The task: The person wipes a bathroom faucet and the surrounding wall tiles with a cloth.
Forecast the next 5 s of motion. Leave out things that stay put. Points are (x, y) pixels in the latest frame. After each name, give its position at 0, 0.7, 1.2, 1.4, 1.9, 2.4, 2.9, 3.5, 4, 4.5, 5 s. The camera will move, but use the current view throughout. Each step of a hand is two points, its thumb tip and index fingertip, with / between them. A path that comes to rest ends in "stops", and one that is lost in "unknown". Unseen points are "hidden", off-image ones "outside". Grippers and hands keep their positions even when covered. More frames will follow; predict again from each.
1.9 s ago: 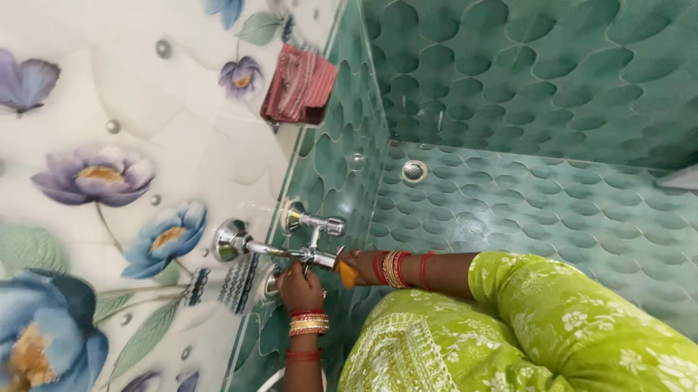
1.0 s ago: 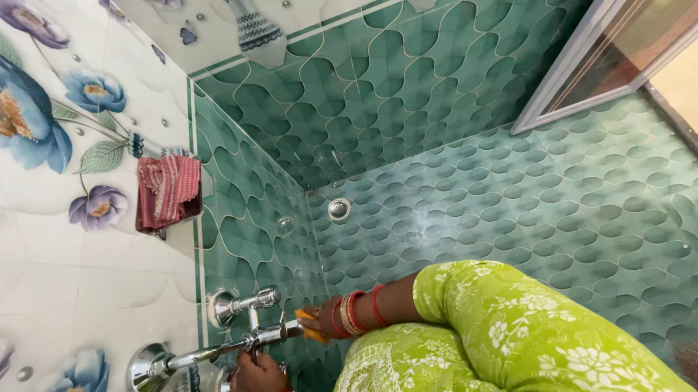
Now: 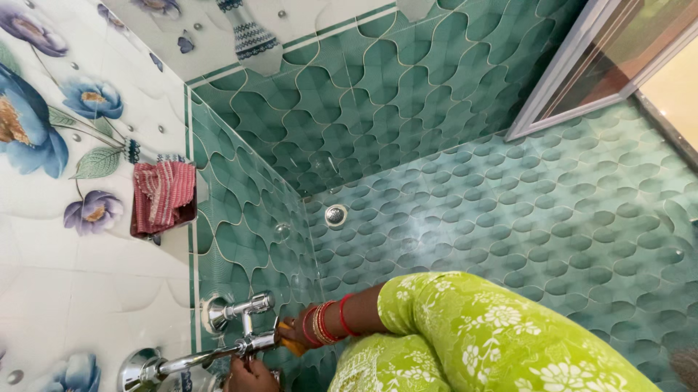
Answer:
orange cloth: (290, 339) (291, 335) (308, 332) (300, 332) (318, 333) (319, 326) (319, 318) (316, 327) (322, 323) (339, 300) (249, 352)
left hand: (251, 362)/(241, 352) (252, 356)/(241, 348) (255, 358)/(243, 346) (258, 355)/(250, 344) (269, 343)/(257, 332) (262, 352)/(249, 339) (261, 352)/(247, 339) (261, 350)/(246, 337) stops
right hand: (309, 345)/(278, 331) (309, 345)/(277, 332) (325, 337)/(293, 328) (315, 341)/(286, 328) (294, 338)/(279, 320) (318, 332)/(302, 317) (295, 326)/(291, 330) (324, 337)/(296, 312) (299, 331)/(295, 327) (327, 297)/(329, 298) (261, 361)/(232, 326)

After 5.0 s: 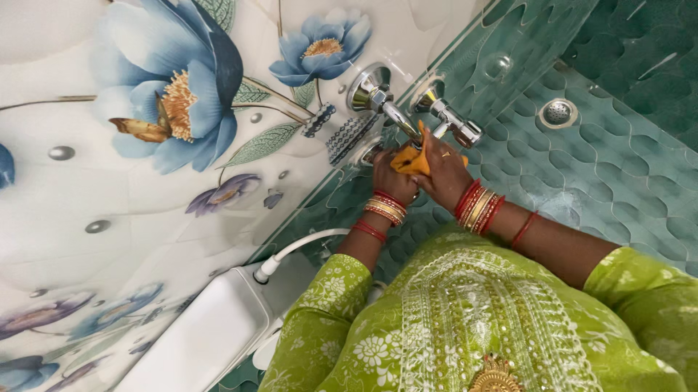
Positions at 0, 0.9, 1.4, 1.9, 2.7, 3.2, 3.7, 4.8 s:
orange cloth: (412, 160) (416, 153) (415, 147) (434, 138) (377, 115) (411, 143) (457, 101) (383, 95)
right hand: (411, 176)/(425, 126) (420, 160)/(421, 126) (417, 158)/(411, 138) (428, 151)/(424, 118) (390, 121)/(380, 66) (411, 149)/(407, 124) (455, 108)/(454, 67) (363, 125)/(339, 113)

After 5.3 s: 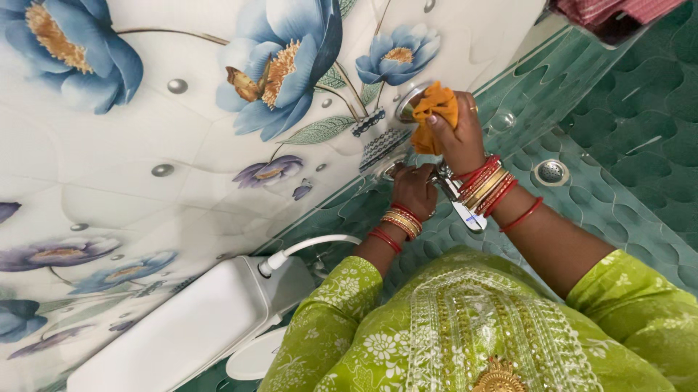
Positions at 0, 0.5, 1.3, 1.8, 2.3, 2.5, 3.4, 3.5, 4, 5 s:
orange cloth: (434, 113) (432, 153) (441, 125) (444, 140) (469, 149) (454, 167) (485, 168) (477, 163) (483, 167) (460, 197)
right hand: (432, 117)/(439, 96) (440, 156)/(440, 133) (438, 127)/(443, 92) (449, 134)/(438, 136) (469, 159)/(473, 134) (438, 176)/(440, 168) (479, 186)/(484, 152) (469, 185)/(471, 151) (482, 143)/(471, 154) (452, 204)/(456, 172)

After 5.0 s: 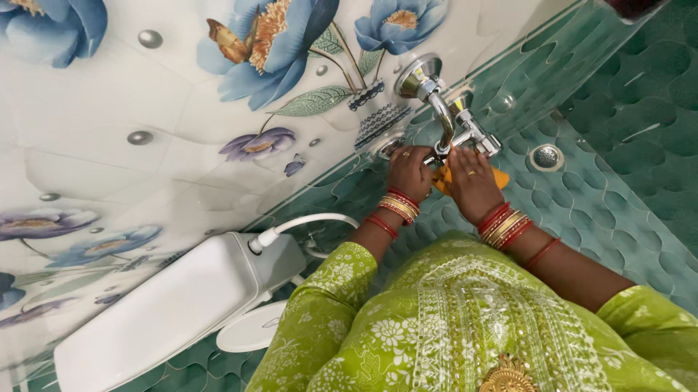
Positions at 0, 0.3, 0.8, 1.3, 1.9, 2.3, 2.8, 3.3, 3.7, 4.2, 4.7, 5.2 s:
orange cloth: (458, 177) (444, 171) (455, 172) (465, 149) (434, 171) (430, 165) (420, 166) (411, 165) (429, 180) (419, 193) (424, 202) (436, 156)
left hand: (424, 165)/(430, 153) (423, 166)/(429, 155) (419, 164)/(426, 151) (414, 160)/(402, 137) (366, 176)/(370, 162) (373, 176)/(401, 163) (382, 174)/(403, 168) (383, 177)/(399, 173) (389, 183)/(396, 176) (403, 182)/(397, 169) (422, 181)/(416, 162) (420, 174)/(415, 158)
right hand: (450, 185)/(455, 152) (452, 170)/(453, 142) (465, 186)/(454, 159) (434, 182)/(417, 168) (403, 196)/(394, 166) (405, 193)/(394, 172) (406, 191)/(398, 162) (402, 204)/(394, 192) (419, 214)/(403, 208) (424, 200)/(417, 178) (428, 183)/(420, 188) (436, 169)/(441, 135)

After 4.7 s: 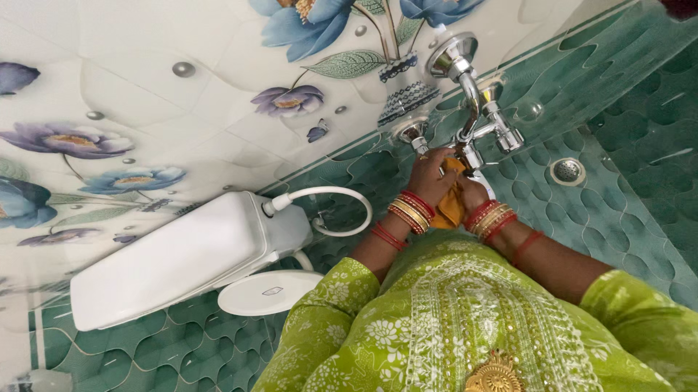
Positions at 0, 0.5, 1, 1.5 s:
orange cloth: (449, 194) (473, 148) (498, 158) (506, 161)
left hand: (454, 171)/(451, 150) (453, 163)/(450, 146) (468, 152)/(461, 143) (480, 161)/(462, 146)
right hand: (458, 175)/(448, 179) (470, 160)/(482, 126) (465, 189)/(459, 174) (482, 183)/(467, 176)

